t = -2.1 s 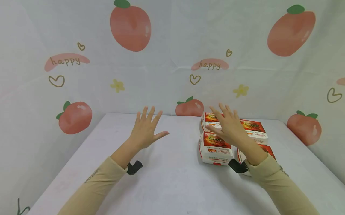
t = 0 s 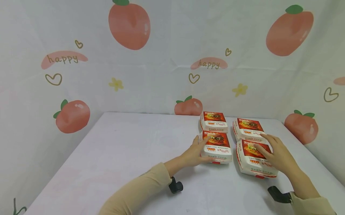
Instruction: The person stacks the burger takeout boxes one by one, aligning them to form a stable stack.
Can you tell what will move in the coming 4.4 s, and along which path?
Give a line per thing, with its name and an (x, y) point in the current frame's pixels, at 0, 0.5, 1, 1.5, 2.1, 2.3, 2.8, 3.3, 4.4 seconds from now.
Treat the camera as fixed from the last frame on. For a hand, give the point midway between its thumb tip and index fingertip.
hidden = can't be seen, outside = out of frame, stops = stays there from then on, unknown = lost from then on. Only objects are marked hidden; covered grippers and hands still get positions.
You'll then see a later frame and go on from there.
red and white burger box: (216, 147) (216, 147) (216, 147) (214, 146) (195, 141) (187, 140) (179, 143) (179, 143) (179, 146)
red and white burger box: (256, 158) (256, 158) (256, 158) (256, 158) (256, 158) (256, 158) (256, 158) (255, 158) (249, 148)
left hand: (212, 148) (214, 150) (212, 150) (209, 149) (190, 145) (181, 145) (173, 147) (172, 146) (167, 144)
right hand: (258, 141) (259, 143) (259, 145) (257, 147) (257, 147) (256, 147) (256, 149) (257, 155) (249, 146)

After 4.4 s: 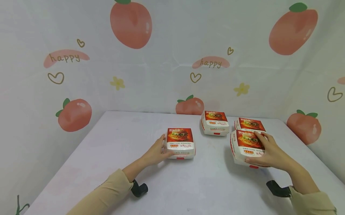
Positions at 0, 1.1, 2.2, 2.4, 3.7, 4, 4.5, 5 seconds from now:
red and white burger box: (250, 148) (222, 133) (198, 130) (195, 130) (182, 131) stops
right hand: (251, 146) (222, 131) (196, 128) (193, 128) (180, 128) stops

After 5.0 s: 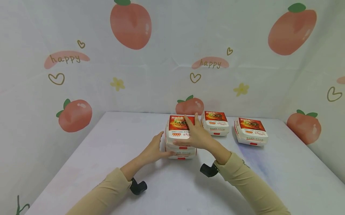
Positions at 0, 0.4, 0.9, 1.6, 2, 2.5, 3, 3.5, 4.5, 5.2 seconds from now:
right hand: (178, 129) (181, 126) (197, 119) (233, 125) (251, 128) (256, 134) (255, 136) (255, 136) (257, 135) (256, 130)

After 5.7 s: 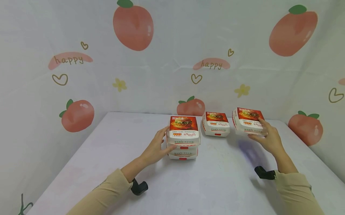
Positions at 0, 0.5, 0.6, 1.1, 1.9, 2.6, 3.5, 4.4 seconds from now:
red and white burger box: (249, 122) (247, 119) (246, 118) (240, 115) (231, 113) (224, 112) (214, 111) (203, 113)
right hand: (255, 127) (252, 125) (252, 124) (246, 122) (238, 120) (231, 119) (221, 118) (209, 120)

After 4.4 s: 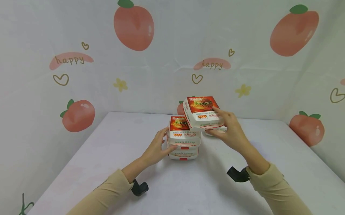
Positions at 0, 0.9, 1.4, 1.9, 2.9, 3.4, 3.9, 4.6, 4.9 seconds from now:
red and white burger box: (203, 113) (194, 116) (191, 116) (189, 117) stops
right hand: (210, 120) (200, 123) (196, 123) (192, 123) (189, 125) (188, 125) (188, 125) (189, 124) (193, 122)

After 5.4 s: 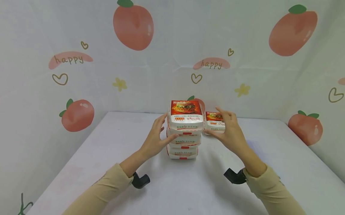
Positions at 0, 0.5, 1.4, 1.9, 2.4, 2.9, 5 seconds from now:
red and white burger box: (216, 123) (216, 123) (217, 124) (217, 123) (216, 124) (217, 123) (221, 114)
right hand: (210, 119) (220, 121) (224, 128) (223, 128) (223, 128) (224, 128) (228, 120)

